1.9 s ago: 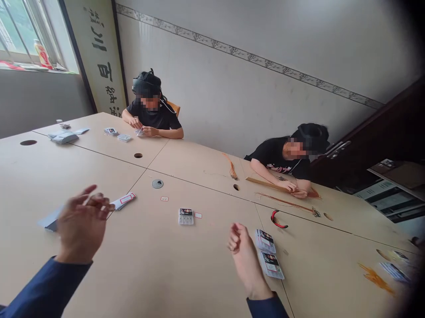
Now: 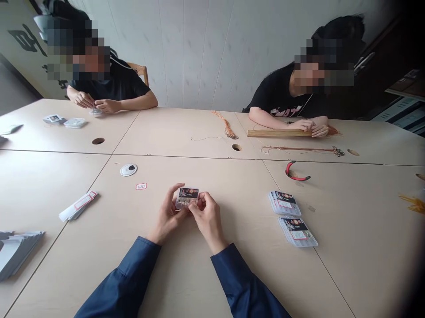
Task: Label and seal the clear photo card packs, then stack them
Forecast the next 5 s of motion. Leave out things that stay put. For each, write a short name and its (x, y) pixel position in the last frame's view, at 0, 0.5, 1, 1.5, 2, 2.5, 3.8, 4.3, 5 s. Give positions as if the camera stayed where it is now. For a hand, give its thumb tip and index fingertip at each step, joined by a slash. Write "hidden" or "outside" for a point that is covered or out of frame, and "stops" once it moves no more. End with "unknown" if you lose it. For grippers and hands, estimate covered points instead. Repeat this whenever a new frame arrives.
left hand: (191, 205)/(184, 185) (192, 207)/(182, 185) (187, 206)/(177, 183) (187, 206)/(177, 182) (188, 206)/(180, 183) (195, 213)/(190, 188) stops
right hand: (192, 202)/(195, 204) (191, 203)/(194, 203) (208, 200)/(205, 210) (204, 196)/(201, 203) (199, 202)/(201, 196) (197, 207)/(199, 209) stops

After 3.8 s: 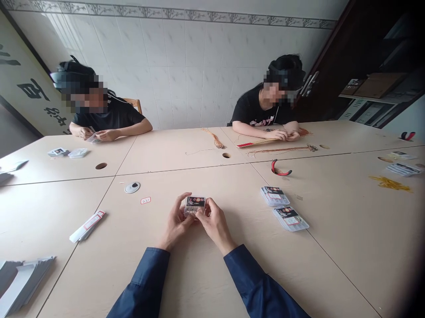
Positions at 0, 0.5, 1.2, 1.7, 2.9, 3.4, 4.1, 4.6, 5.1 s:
clear photo card pack: (195, 206) (195, 206) (194, 206) (190, 203) (188, 206) (190, 212) (191, 213) stops
left hand: (198, 212)/(191, 194) (197, 212)/(191, 193) (197, 212)/(191, 194) (193, 208)/(184, 191) (187, 210)/(182, 192) (129, 219)/(129, 205) (82, 231)/(80, 229) stops
right hand: (199, 210)/(202, 211) (198, 209)/(202, 211) (198, 210)/(201, 211) (209, 198)/(207, 212) (200, 202)/(197, 200) (198, 209)/(195, 210) (202, 210)/(198, 209) stops

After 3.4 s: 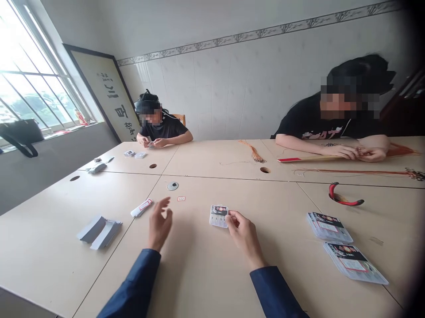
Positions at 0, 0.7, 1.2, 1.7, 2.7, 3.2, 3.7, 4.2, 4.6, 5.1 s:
white strip with red-bordered label: (141, 207) (141, 207) (142, 205) (143, 206) (163, 193) (199, 202) (202, 205) stops
left hand: (170, 208)/(171, 198) (140, 209)/(138, 207) (139, 209)/(139, 207) (138, 208)/(137, 208) (167, 198)/(165, 199) (204, 204)/(207, 212) (207, 205)/(212, 215) stops
right hand: (227, 215)/(224, 216) (231, 218)/(228, 217) (232, 218)/(229, 218) (233, 218)/(229, 218) (237, 210)/(236, 222) (230, 214)/(225, 214) (229, 224)/(222, 222) (229, 226)/(223, 225) (230, 227)/(224, 226) (227, 230)/(223, 225)

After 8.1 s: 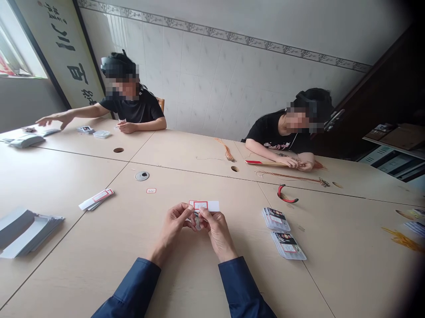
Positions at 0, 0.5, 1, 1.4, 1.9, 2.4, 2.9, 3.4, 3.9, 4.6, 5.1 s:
white strip with red-bordered label: (205, 206) (203, 206) (204, 205) (204, 206) (204, 207) (203, 208) (204, 205) (200, 203) (194, 205) stops
right hand: (201, 207)/(199, 218) (200, 207)/(197, 217) (200, 207)/(199, 220) (201, 207)/(198, 218) (199, 207)/(192, 204) (198, 207)/(192, 207) (201, 206)/(198, 218) (204, 206)/(210, 201) (200, 210)/(195, 209) (200, 212)/(195, 212) (200, 214)/(196, 215)

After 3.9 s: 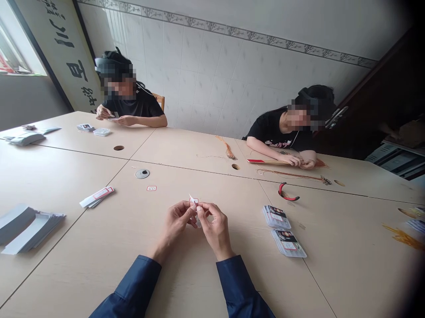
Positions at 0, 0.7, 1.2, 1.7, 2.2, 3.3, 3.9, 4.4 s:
white strip with red-bordered label: (194, 202) (194, 201) (193, 203) (193, 203) (194, 205) (205, 205) (204, 213) (205, 212)

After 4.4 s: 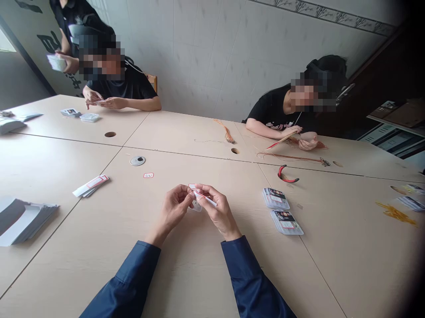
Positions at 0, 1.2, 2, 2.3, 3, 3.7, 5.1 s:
clear photo card pack: (196, 204) (194, 199) (193, 191) (195, 191) stops
left hand: (195, 192)/(193, 196) (191, 208)/(191, 186) (194, 197)/(190, 180) (188, 191)/(191, 179) (189, 191)/(192, 181) (193, 196)/(192, 181) (189, 194)/(193, 181)

